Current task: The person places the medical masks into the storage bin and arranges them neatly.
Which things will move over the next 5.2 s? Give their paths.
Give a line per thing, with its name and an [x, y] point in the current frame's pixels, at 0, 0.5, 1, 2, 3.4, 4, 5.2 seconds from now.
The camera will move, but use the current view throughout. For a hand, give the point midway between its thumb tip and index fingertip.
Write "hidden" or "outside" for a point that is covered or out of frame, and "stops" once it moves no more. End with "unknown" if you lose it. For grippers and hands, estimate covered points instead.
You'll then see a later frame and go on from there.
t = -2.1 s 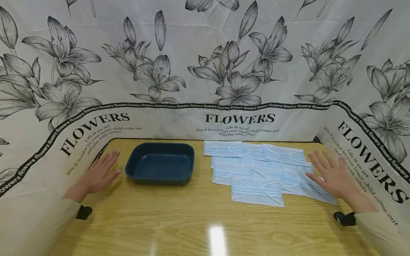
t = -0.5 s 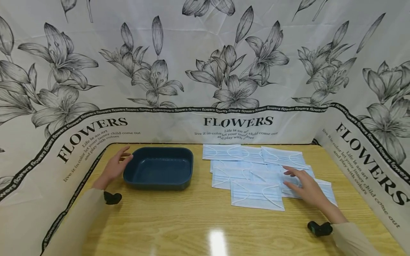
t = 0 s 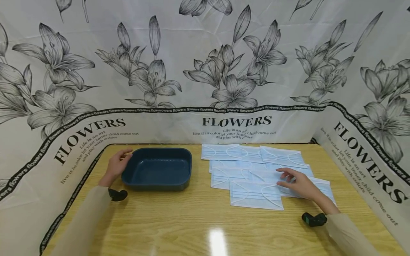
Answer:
light blue medical mask: [256, 194] [256, 194] [256, 194] [256, 194] [253, 184] [245, 181] [226, 174]
right hand: [282, 176] [279, 179] [278, 184] [279, 180] [279, 172] [271, 169] [253, 163]

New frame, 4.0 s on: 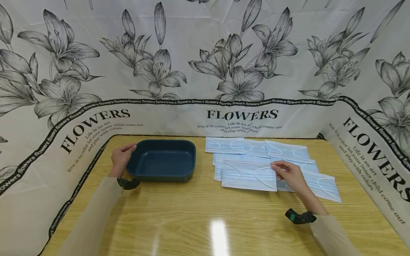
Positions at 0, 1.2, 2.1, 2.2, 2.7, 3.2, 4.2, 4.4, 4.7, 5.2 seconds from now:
light blue medical mask: [249, 176] [231, 169] [213, 164] [211, 164] [197, 161] [187, 159] [167, 156] [164, 157] [161, 155] [157, 157]
right hand: [277, 164] [258, 158] [241, 153] [238, 153] [226, 150] [217, 148] [195, 144] [191, 144] [186, 143] [180, 145]

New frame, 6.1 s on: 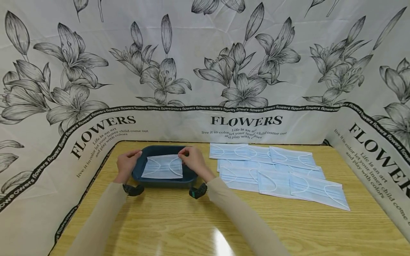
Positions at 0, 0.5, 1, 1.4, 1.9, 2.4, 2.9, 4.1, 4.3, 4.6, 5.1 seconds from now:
right hand: [185, 155] [187, 155] [186, 155] [190, 158] [200, 161] [216, 162] [227, 167] [261, 177] [268, 177] [276, 178] [289, 184]

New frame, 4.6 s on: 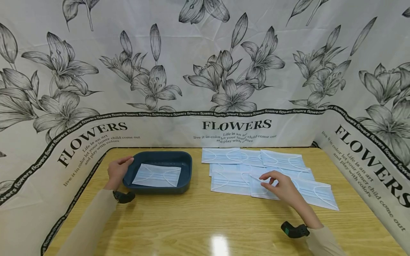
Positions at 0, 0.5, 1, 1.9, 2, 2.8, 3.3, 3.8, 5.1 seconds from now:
right hand: [267, 180] [280, 185] [294, 187] [328, 181] [329, 180] [340, 181] [346, 187] [344, 187] [332, 185]

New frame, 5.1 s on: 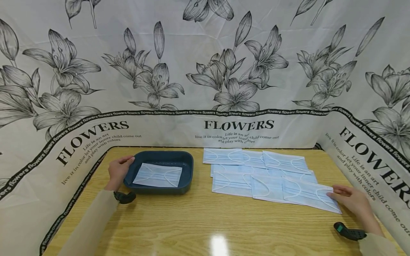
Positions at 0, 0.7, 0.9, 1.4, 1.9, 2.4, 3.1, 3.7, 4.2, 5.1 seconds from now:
light blue medical mask: [311, 194] [311, 194] [311, 195] [311, 196] [313, 194] [312, 191] [312, 185] [302, 181] [290, 178] [265, 179]
right hand: [336, 188] [336, 189] [337, 189] [341, 188] [345, 186] [347, 182] [346, 177] [336, 173] [324, 170] [294, 171]

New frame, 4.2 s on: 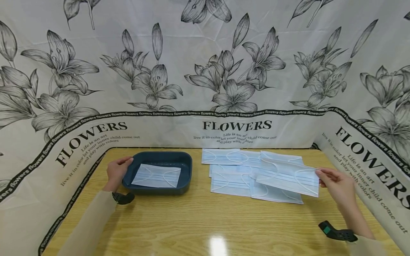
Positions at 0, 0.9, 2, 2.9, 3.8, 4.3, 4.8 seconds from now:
light blue medical mask: [288, 178] [263, 179] [230, 186] [206, 181] [192, 172] [184, 169] [176, 167]
right hand: [320, 169] [292, 171] [258, 174] [234, 168] [220, 158] [213, 155] [206, 154]

